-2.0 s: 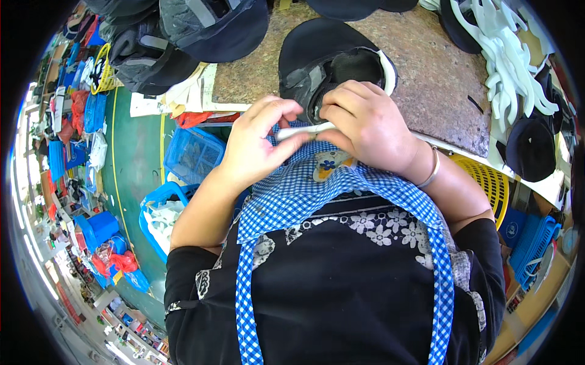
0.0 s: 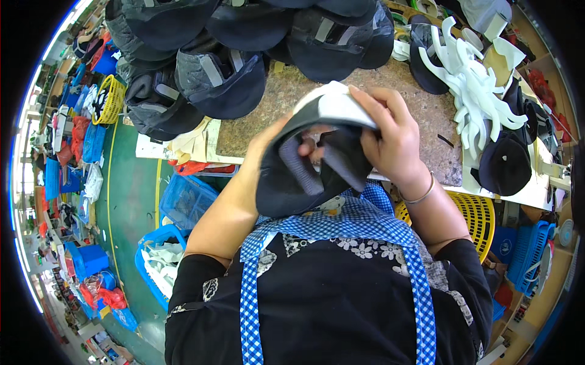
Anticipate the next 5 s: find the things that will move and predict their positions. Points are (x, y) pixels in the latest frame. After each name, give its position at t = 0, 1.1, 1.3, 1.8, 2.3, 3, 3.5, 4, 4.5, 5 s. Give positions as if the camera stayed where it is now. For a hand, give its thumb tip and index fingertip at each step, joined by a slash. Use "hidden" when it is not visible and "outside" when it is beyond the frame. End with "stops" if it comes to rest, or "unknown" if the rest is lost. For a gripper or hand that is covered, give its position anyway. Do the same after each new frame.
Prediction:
black shoe upper: (315, 155) (381, 107) (378, 107) (330, 120) (340, 136) (342, 140) (356, 144) (361, 141) (365, 146) (382, 129)
left hand: (306, 130)/(322, 121) (356, 137)/(355, 121) (345, 131)/(345, 120) (259, 77)/(258, 70) (304, 107)/(315, 110) (323, 113)/(318, 109) (337, 100)/(324, 107) (331, 108)/(319, 105) (340, 134)/(335, 122) (365, 179)/(347, 142)
right hand: (364, 130)/(357, 91) (337, 139)/(347, 111) (342, 139)/(346, 112) (358, 164)/(350, 144) (360, 146)/(347, 126) (378, 149)/(336, 127) (393, 178)/(359, 129) (392, 138)/(367, 115) (388, 149)/(364, 124) (413, 143)/(391, 111)

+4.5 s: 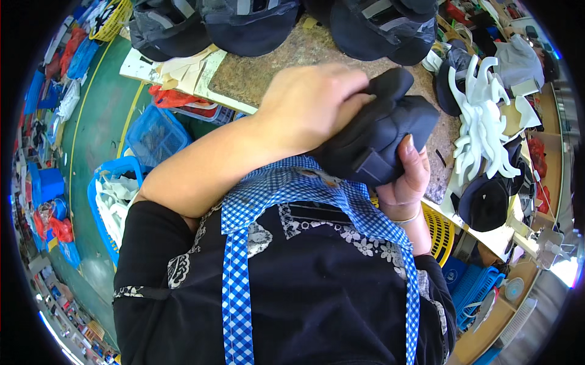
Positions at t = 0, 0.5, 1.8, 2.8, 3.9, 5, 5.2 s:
black shoe upper: (379, 130) (408, 120) (343, 100) (354, 129) (380, 121) (369, 175) (361, 186)
left hand: (357, 108)/(358, 95) (375, 163)/(374, 117) (350, 67)/(338, 57) (353, 79)/(346, 69) (352, 136)/(352, 108) (316, 228)/(350, 194) (301, 218)/(330, 190)
right hand: (405, 142)/(385, 109) (431, 147)/(416, 109) (335, 160)/(337, 115) (385, 137)/(352, 102) (407, 123)/(404, 89) (390, 242)/(395, 197) (385, 237)/(389, 200)

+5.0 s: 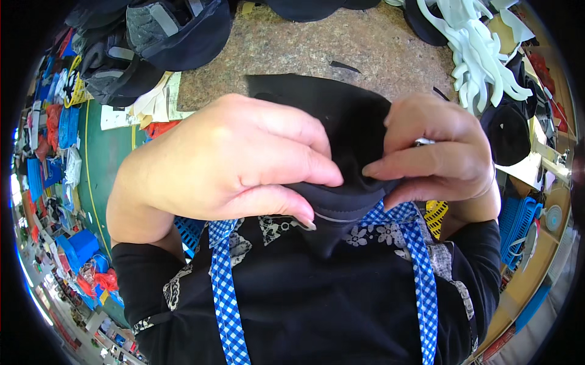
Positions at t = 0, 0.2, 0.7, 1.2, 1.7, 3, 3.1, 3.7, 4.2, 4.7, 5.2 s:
black shoe upper: (343, 151) (340, 164) (346, 142) (380, 118) (378, 60) (349, 60) (350, 61) (350, 61) (344, 58) (349, 65) (334, 76)
left hand: (297, 225)/(324, 179) (281, 218)/(303, 180) (324, 211)/(333, 169) (360, 144)/(347, 126) (328, 60)/(337, 33) (324, 112)/(325, 104) (330, 106)/(329, 92) (326, 102)/(338, 81) (325, 106)/(337, 84) (293, 89)/(298, 73) (282, 112)/(294, 89)
right hand: (393, 218)/(380, 168) (389, 211)/(380, 170) (368, 193)/(374, 162) (408, 120)/(433, 29) (338, 111)/(345, 96) (360, 55)/(367, 42) (360, 61)/(369, 44) (388, 56)/(380, 51) (367, 67)/(376, 49) (317, 97)/(314, 62) (347, 113)/(323, 94)

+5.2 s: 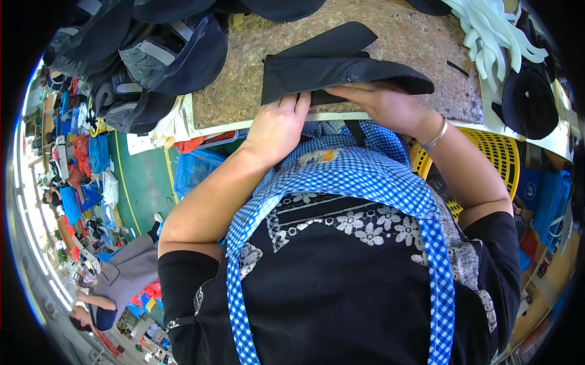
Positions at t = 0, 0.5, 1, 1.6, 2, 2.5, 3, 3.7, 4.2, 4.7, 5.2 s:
black shoe upper: (338, 69) (331, 66) (315, 31) (325, 24) (336, 49) (343, 39) (340, 55) (326, 74) (329, 74) (339, 74) (359, 51)
left hand: (295, 116)/(302, 91) (292, 122)/(298, 94) (320, 103)/(306, 81) (321, 101)/(308, 67) (323, 113)/(315, 90) (306, 64)/(284, 34) (300, 48)/(294, 37) (289, 69)/(300, 45) (273, 74)/(227, 48) (319, 125)/(308, 107) (327, 110)/(307, 75)
right hand: (361, 105)/(332, 90) (328, 125)/(310, 95) (341, 81)/(323, 62) (342, 81)/(332, 46) (329, 151)/(309, 86) (343, 77)/(324, 40) (359, 89)/(321, 61) (347, 75)/(329, 47) (349, 62)/(334, 38) (355, 74)/(340, 47) (380, 63)/(366, 29)

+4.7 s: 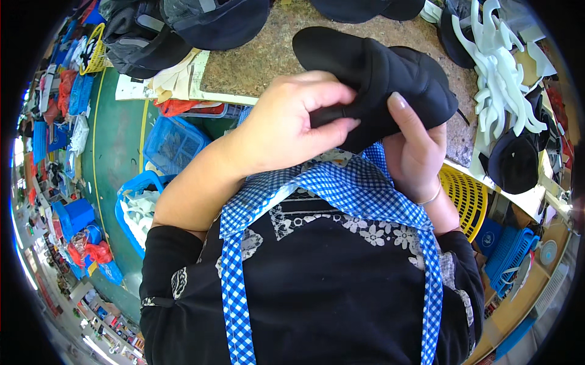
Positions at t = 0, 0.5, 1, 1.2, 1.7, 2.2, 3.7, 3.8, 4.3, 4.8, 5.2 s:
black shoe upper: (384, 87) (414, 77) (418, 90) (435, 80) (421, 79) (416, 77) (351, 62) (352, 65) (361, 103) (321, 57) (318, 79)
left hand: (345, 125)/(343, 104) (362, 114)/(363, 76) (370, 130)/(368, 115) (374, 107)/(372, 79) (375, 106)/(368, 90) (362, 113)/(366, 95) (342, 84)/(359, 67) (336, 88)/(354, 72) (364, 111)/(381, 89) (312, 88)/(327, 67) (316, 104)/(320, 93)
right hand: (399, 93)/(395, 66) (426, 94)/(426, 62) (420, 102)/(411, 77) (411, 111)/(406, 74) (394, 121)/(402, 73) (374, 131)/(381, 87) (378, 86)/(377, 70) (380, 85)/(375, 70) (390, 126)/(383, 103) (342, 90)/(345, 59) (365, 124)/(355, 102)

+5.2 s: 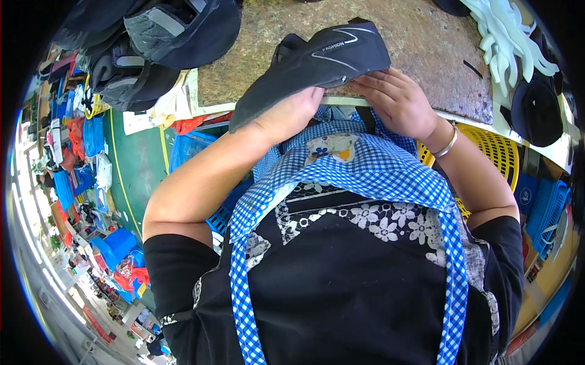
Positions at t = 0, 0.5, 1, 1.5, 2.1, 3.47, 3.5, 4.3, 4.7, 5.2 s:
black shoe upper: (311, 64) (275, 48) (262, 49) (259, 47) (266, 14) (286, 126) (300, 110) (535, 97) (536, 112) (557, 108)
left hand: (315, 89)/(317, 77) (272, 78)/(262, 56) (261, 56)/(249, 49) (271, 81)/(273, 57) (239, 91)/(208, 77) (231, 104)/(209, 44) (238, 99)/(208, 26) (286, 80)/(279, 60) unknown
right hand: (372, 98)/(355, 78) (293, 80)/(295, 48) (303, 82)/(279, 57) (305, 83)/(284, 62) (290, 46)/(280, 30) (344, 123)/(325, 79) (367, 102)/(354, 63) (534, 111)/(532, 128) (540, 125)/(537, 147) (528, 61)/(534, 56)

